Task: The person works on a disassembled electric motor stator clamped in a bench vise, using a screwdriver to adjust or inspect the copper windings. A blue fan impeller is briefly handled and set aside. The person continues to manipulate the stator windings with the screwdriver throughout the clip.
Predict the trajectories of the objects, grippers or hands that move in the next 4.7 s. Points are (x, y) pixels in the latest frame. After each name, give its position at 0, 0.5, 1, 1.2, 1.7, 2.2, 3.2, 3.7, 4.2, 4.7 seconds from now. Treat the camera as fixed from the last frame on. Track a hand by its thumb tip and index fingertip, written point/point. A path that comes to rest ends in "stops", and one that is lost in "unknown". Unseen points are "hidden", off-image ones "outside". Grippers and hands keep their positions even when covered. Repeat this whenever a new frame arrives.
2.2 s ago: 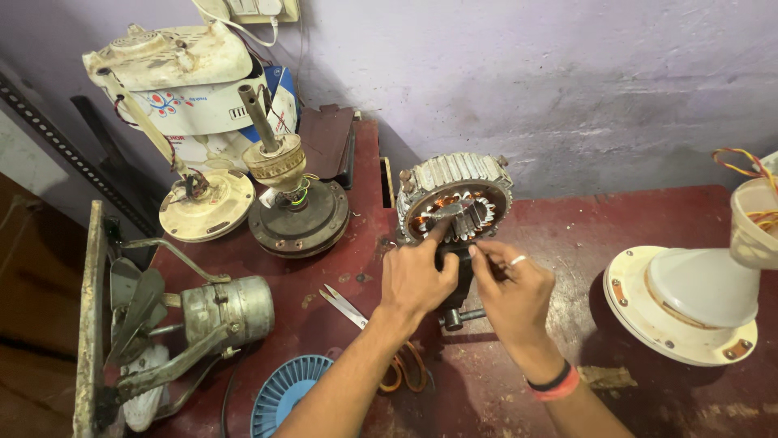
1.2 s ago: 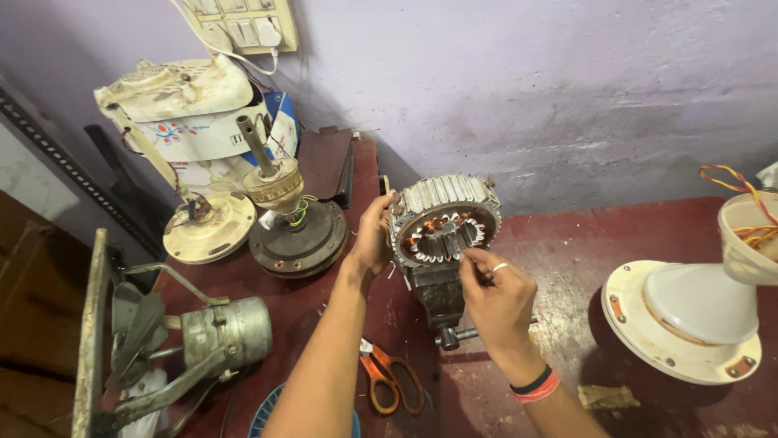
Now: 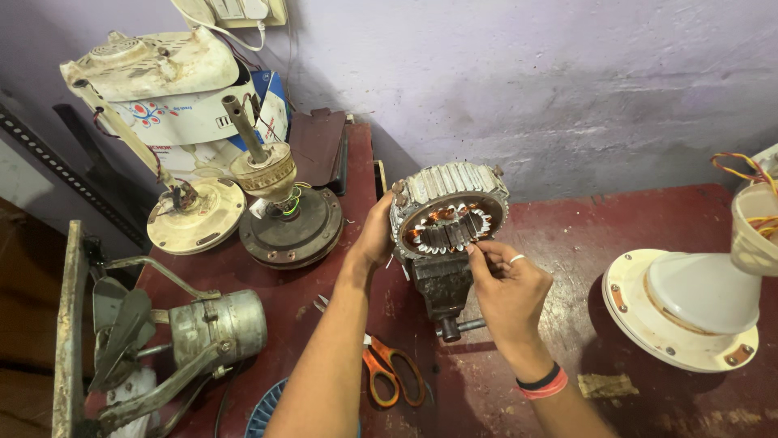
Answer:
left hand: (396, 185)/(422, 186) (398, 180)/(425, 183) (398, 182)/(423, 182) (398, 185)/(423, 183) (396, 181)/(423, 184) (370, 228)/(377, 230) (493, 279)/(468, 264) (489, 270)/(475, 274) (484, 262)/(473, 269) (465, 265)/(460, 258)
right hand: (474, 247)/(476, 241) (476, 251)/(480, 247) (486, 270)/(485, 263) (487, 274)/(487, 268) (475, 252)/(515, 188) (471, 255)/(467, 200) (479, 250)/(471, 210) (480, 246)/(470, 214) (479, 244)/(469, 214) (476, 251)/(467, 212)

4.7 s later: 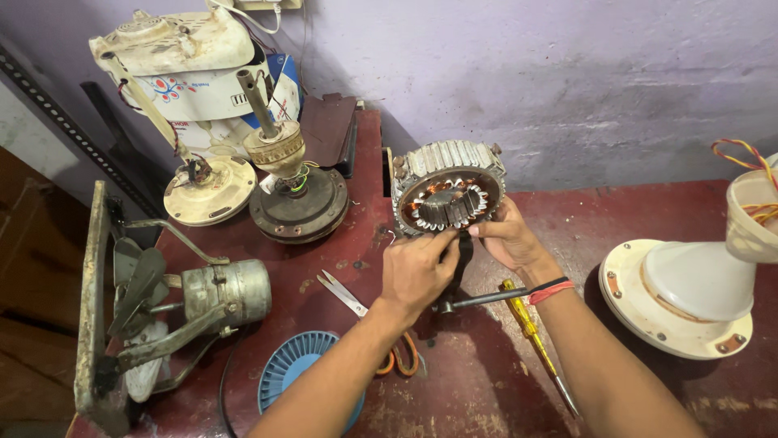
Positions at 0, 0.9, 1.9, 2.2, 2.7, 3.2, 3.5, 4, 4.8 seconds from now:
yellow-handled screwdriver: (536, 341) (536, 341) (536, 341) (536, 341) (536, 341) (543, 350) (616, 296) (553, 249) (540, 250)
left hand: (458, 241)/(454, 234) (480, 245)/(457, 247) (482, 262)/(478, 266) (488, 355)/(487, 352) (453, 253)/(454, 238) (447, 252)/(453, 231) stops
right hand: (471, 230)/(465, 193) (482, 226)/(471, 191) (466, 229)/(466, 192) (466, 230)/(465, 190) (508, 231)/(505, 209) (546, 357)/(552, 358) (579, 308)/(585, 304) (509, 238)/(521, 231) (497, 241)/(510, 236)

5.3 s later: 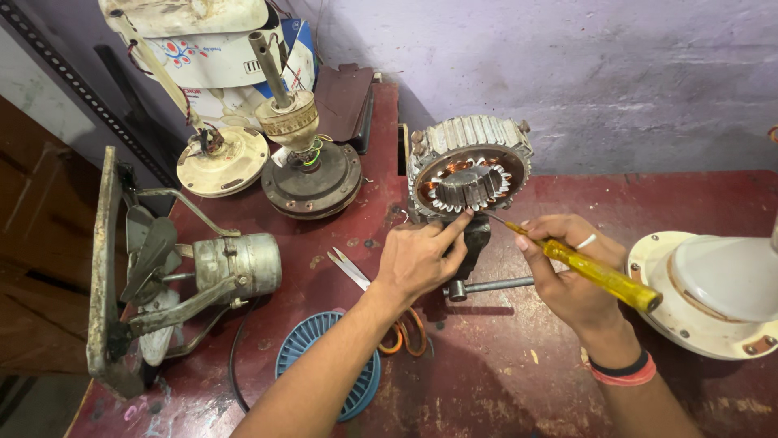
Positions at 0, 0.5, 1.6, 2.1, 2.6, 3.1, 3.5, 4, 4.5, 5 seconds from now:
yellow-handled screwdriver: (564, 253) (554, 282) (552, 290) (548, 292) (531, 292) (520, 286) (502, 258) (500, 257) (503, 273) (500, 240)
left hand: (458, 237)/(470, 210) (457, 237)/(471, 210) (458, 237)/(469, 209) (458, 235)/(470, 209) (459, 236)/(470, 210) (457, 237)/(469, 212) (456, 235)/(467, 211) (456, 236)/(467, 211) (456, 236)/(466, 211) (432, 228)/(438, 216)
right hand: (520, 234)/(530, 231) (518, 250)/(528, 254) (521, 252)/(530, 259) (520, 252)/(527, 257) (507, 253)/(516, 260) (500, 250)/(506, 250) (490, 231)/(495, 231) (491, 232)/(498, 232) (493, 236)/(501, 238) (494, 214)/(501, 212)

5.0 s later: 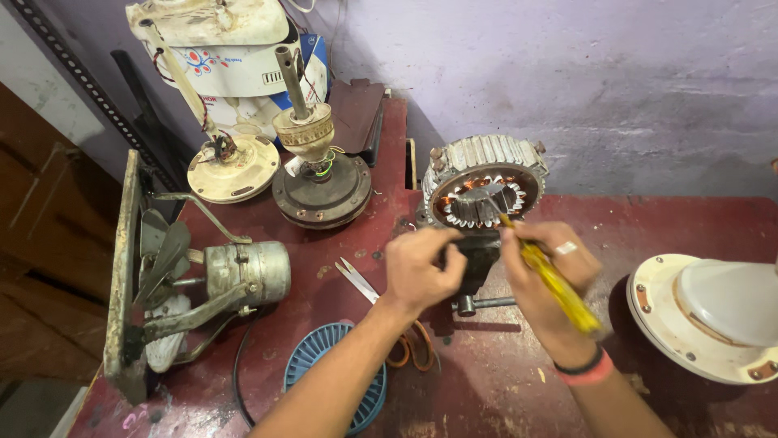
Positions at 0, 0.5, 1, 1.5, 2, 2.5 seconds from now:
yellow-handled screwdriver: (535, 259) (533, 310) (522, 305) (509, 305) (492, 282) (491, 279)
left hand: (450, 244)/(456, 232) (405, 156)/(439, 158) (416, 164)/(445, 162) (421, 165)/(452, 166) (419, 166)/(450, 166) (423, 155)/(457, 163)
right hand: (513, 232)/(521, 231) (507, 276)/(518, 276) (498, 276)/(508, 273) (489, 274)/(496, 271) (477, 254)/(484, 252) (478, 251)/(485, 253)

